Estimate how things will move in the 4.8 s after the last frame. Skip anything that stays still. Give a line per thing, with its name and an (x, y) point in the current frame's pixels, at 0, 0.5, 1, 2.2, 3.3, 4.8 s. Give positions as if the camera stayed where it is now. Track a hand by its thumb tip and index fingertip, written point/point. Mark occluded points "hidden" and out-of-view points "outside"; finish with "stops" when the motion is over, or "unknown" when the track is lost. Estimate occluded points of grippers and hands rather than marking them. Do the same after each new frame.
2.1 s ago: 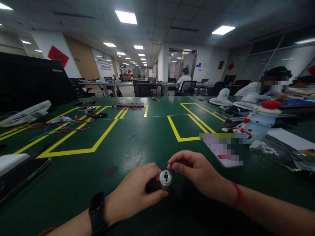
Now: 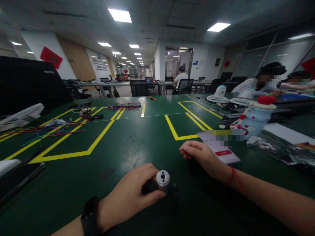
small metal ring: (175, 186) (173, 186) (162, 173) (162, 178) stops
right hand: (183, 147)/(180, 151) (177, 193)/(173, 184) (165, 177)/(163, 174) (170, 175)/(164, 166) (185, 141)/(183, 145) (172, 164)/(171, 166)

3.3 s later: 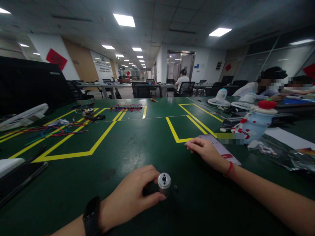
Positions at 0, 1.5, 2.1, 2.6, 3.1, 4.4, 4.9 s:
small metal ring: (176, 187) (176, 187) (171, 171) (175, 189) (173, 187) (164, 179) (173, 177)
right hand: (186, 144)/(184, 148) (174, 167)/(173, 168) (174, 173)/(173, 173) (179, 167)/(174, 162) (175, 190)/(175, 187) (176, 164)/(176, 164) (175, 178)/(174, 178)

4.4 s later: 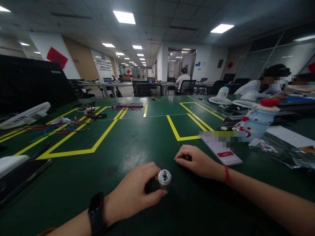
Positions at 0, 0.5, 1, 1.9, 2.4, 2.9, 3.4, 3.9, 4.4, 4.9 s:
small metal ring: (165, 176) (174, 174) (177, 184) (165, 174) (166, 176) (166, 175) (165, 174) (174, 186) (176, 183) (178, 182)
right hand: (177, 161)/(177, 161) (176, 175)/(175, 174) (187, 140)/(184, 146) (167, 177)/(162, 177) (168, 177)/(160, 173) (179, 155)/(176, 155) (168, 178)/(165, 171) (178, 189)/(176, 188) (178, 187)/(176, 184) (183, 156)/(182, 157)

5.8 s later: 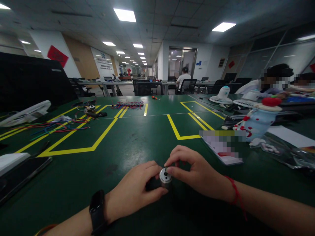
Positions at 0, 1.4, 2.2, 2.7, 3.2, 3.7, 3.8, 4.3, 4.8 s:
small metal ring: (166, 168) (165, 172) (176, 184) (172, 174) (165, 174) (165, 174) (165, 174) (171, 171) (175, 185)
right hand: (168, 172)/(166, 170) (165, 174)/(166, 174) (185, 146)/(181, 151) (174, 178)/(173, 174) (174, 176)/(164, 171) (177, 157)/(176, 160) (175, 164)/(174, 166) (173, 172)/(172, 172) (181, 154)/(180, 157)

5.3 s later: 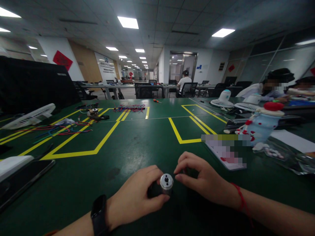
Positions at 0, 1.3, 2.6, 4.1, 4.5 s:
small metal ring: (175, 176) (165, 178) (174, 185) (167, 180) (167, 180)
right hand: (177, 179)/(175, 177) (169, 182)/(164, 179) (178, 189)/(175, 186) (181, 155)/(178, 157) (177, 173)/(172, 174)

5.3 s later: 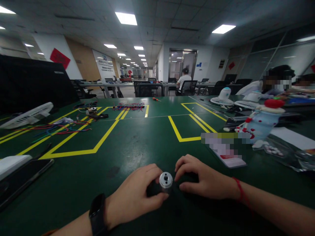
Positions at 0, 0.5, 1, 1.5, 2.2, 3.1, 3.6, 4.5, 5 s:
small metal ring: (177, 187) (176, 186) (171, 182) (167, 178) (168, 169) (174, 185) (166, 174) (166, 177) (176, 190)
right hand: (182, 188)/(177, 182) (180, 188)/(178, 185) (171, 181)/(164, 179) (184, 149)/(179, 152) (171, 171)/(170, 171) (177, 188)/(175, 184) (167, 178)/(164, 175) (168, 181)/(166, 177) (181, 194)/(177, 191)

